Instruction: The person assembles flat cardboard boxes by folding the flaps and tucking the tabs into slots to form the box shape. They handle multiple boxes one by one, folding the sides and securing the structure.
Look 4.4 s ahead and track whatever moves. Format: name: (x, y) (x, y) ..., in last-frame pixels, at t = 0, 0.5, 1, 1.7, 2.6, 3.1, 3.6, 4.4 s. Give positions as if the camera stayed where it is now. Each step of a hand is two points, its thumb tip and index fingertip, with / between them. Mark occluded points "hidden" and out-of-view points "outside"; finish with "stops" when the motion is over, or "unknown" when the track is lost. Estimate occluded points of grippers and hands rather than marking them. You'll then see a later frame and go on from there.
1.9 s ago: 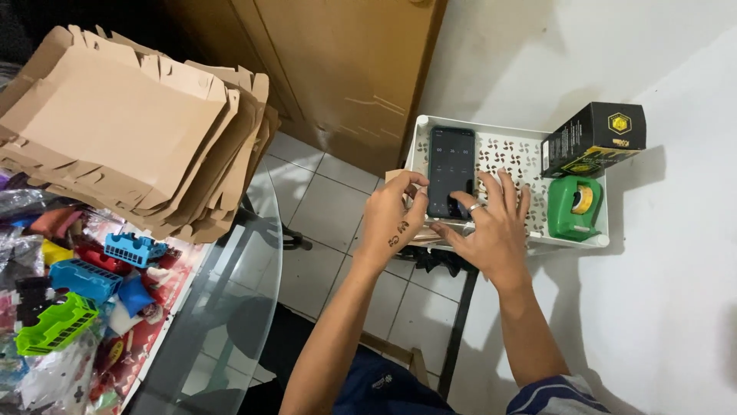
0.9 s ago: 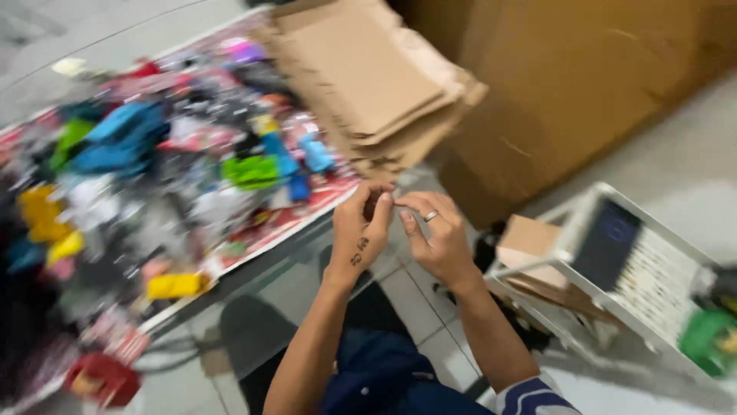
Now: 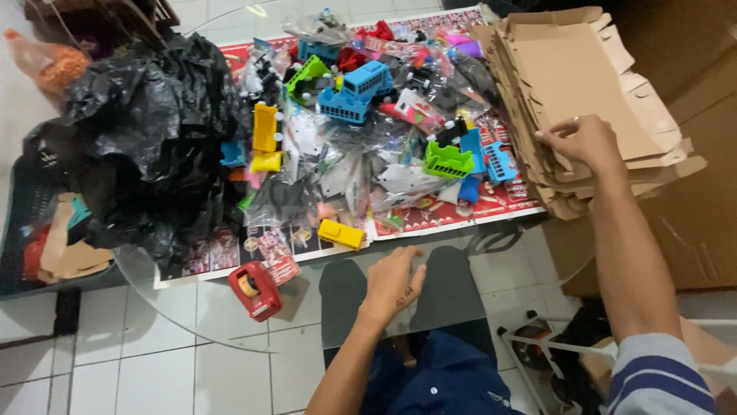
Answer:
brown cardboard box blank with sticker: (582, 86) (572, 94) (517, 153) (437, 238) (412, 249) (408, 249) (410, 257) (432, 213)
left hand: (424, 266)/(422, 255) (422, 273)/(418, 262) (417, 271)/(415, 260) (384, 246)/(387, 238) (353, 231)/(362, 213) (360, 230)/(368, 220) (364, 234)/(371, 227) (288, 289)/(287, 275)
right hand: (535, 133)/(552, 136) (549, 136)/(559, 157) (653, 138)/(641, 158) (388, 342)/(392, 308) (477, 221)/(500, 187) (463, 192)/(478, 156) (431, 182)/(432, 180) (475, 147)/(472, 140)

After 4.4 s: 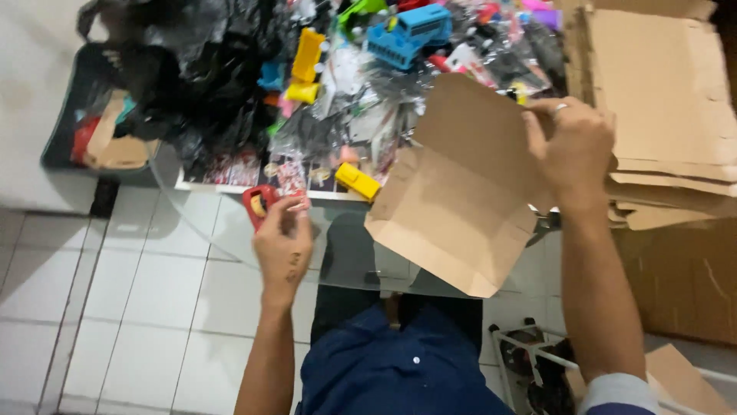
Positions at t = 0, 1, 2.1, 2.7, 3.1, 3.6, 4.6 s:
brown cardboard box blank with sticker: (463, 184) (452, 204) (431, 231) (430, 233) (429, 233) (441, 207) (437, 200)
left hand: (301, 214)/(302, 201) (265, 225)/(264, 225) (436, 161)/(435, 159) (431, 153)/(436, 150) (433, 153)/(436, 135) (254, 227)/(256, 237) (266, 225)/(271, 229)
right hand: (529, 116)/(528, 107) (509, 134)/(505, 123) (456, 157)/(447, 151) (448, 158)/(445, 152) (447, 156)/(453, 153) (473, 127)/(476, 125) (469, 125)/(479, 124)

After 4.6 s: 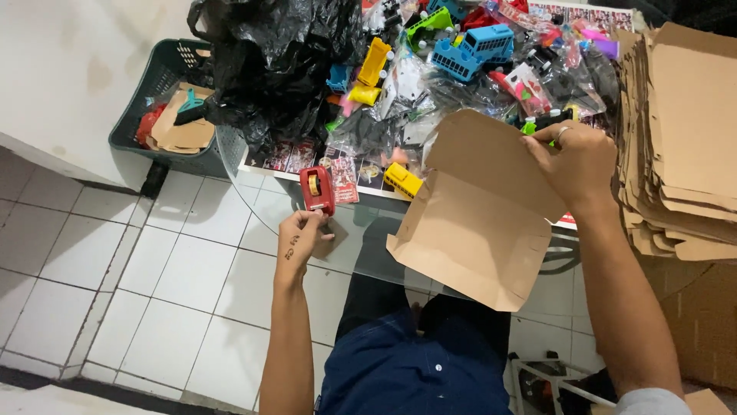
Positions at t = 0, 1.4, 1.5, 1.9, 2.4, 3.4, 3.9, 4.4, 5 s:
brown cardboard box blank with sticker: (484, 207) (489, 211) (489, 212) (497, 213) (497, 206) (482, 193) stops
left hand: (321, 211)/(323, 216) (415, 231)/(419, 234) (448, 234)/(445, 222) (495, 188)/(494, 166) (488, 166)/(497, 154) (487, 215)/(486, 212) (484, 200)/(487, 208) (485, 198)/(487, 207) (488, 192)/(485, 207)
right hand: (525, 138)/(534, 139) (578, 159)/(570, 146) (573, 159)/(566, 147) (572, 157)/(567, 153) (568, 175)/(554, 182) (502, 194)/(499, 192) (496, 193)/(493, 188) (491, 198)/(486, 193) (490, 202)/(487, 192)

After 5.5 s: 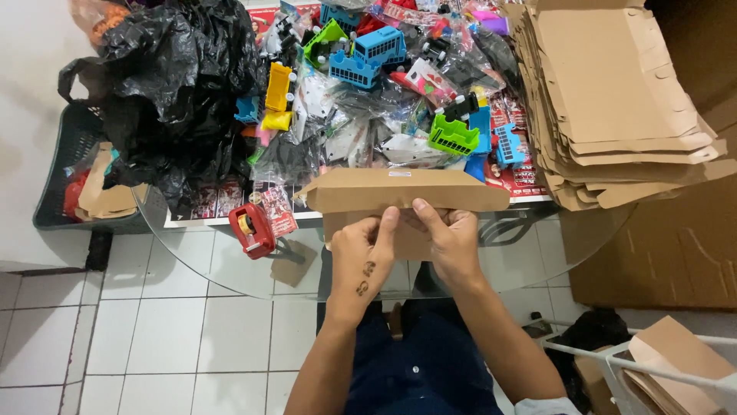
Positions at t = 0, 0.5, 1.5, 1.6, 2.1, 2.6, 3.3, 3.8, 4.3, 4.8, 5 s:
left hand: (392, 210)/(391, 250) (390, 207)/(393, 212) (415, 186)/(402, 187) (413, 189)/(399, 191) (405, 184)/(393, 186) (405, 197)/(395, 194) (371, 198)/(370, 195) (352, 190)/(357, 199) (357, 210)/(358, 220) (356, 212)/(357, 218) (350, 203)/(352, 208)
right hand: (413, 202)/(409, 193) (417, 201)/(416, 190) (430, 225)/(433, 241) (420, 226)/(427, 224) (407, 203)/(406, 204) (402, 208)/(409, 210) (420, 162)/(426, 165) (417, 117)/(413, 108) (442, 126)/(431, 114) (422, 122)/(419, 119) (403, 117)/(400, 94)

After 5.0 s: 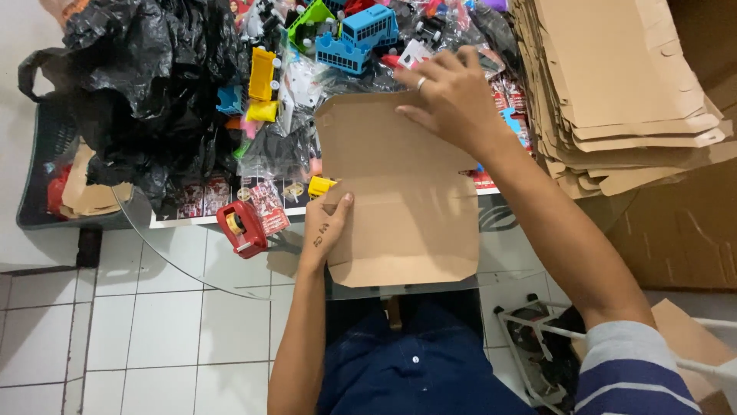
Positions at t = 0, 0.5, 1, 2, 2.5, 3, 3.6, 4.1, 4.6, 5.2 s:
brown cardboard box blank with sticker: (400, 190) (399, 189) (386, 210) (435, 206) (364, 205) (332, 136) (355, 139) (345, 135) (336, 136) (344, 144)
left hand: (345, 194)/(348, 199) (344, 200)/(340, 183) (336, 225)/(309, 203) (438, 216)/(438, 224) (427, 197)/(417, 211) (411, 103)/(406, 111) (410, 135)/(412, 137) (408, 128)/(407, 129) (402, 141)/(401, 142) (399, 143)/(405, 145)
right hand: (399, 104)/(395, 79) (466, 213)/(474, 198) (454, 213)/(450, 211) (483, 213)/(477, 202) (468, 208)/(469, 209) (438, 115)/(433, 120) (429, 144)/(426, 148) (414, 128)/(411, 128) (409, 132)/(405, 135) (415, 143)/(408, 140)

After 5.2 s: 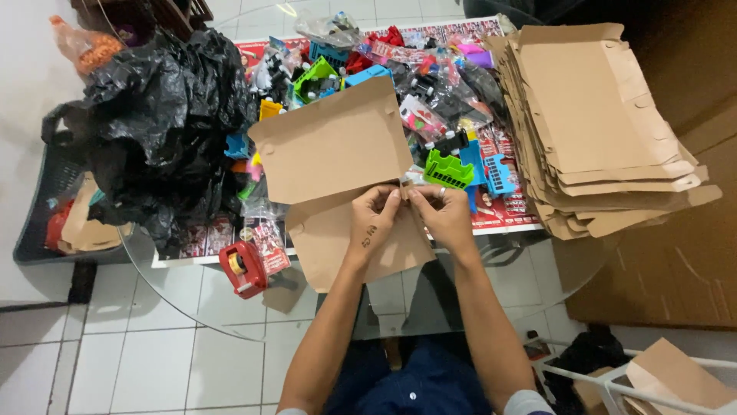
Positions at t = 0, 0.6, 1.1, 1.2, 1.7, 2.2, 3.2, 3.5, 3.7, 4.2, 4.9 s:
brown cardboard box blank with sticker: (346, 190) (344, 189) (355, 185) (367, 189) (382, 218) (394, 211) (382, 194) (388, 195) (393, 196) (399, 210) (416, 248)
left hand: (397, 189)/(402, 191) (398, 190)/(401, 189) (408, 188)/(411, 187) (409, 199)/(404, 189) (331, 236)/(318, 230) (324, 247)/(328, 244) (314, 228)/(324, 230) (320, 228)/(324, 224) (340, 237)/(341, 233) (336, 234)/(336, 228) (355, 240)/(352, 234)
right hand: (412, 191)/(406, 188) (404, 194)/(400, 192) (411, 189)/(416, 191) (423, 193)/(428, 196) (430, 206)/(429, 207) (438, 228)/(439, 228) (384, 236)/(378, 240) (363, 222)/(366, 240) (358, 211)/(362, 216) (378, 216)/(382, 210) (377, 236)/(381, 233)

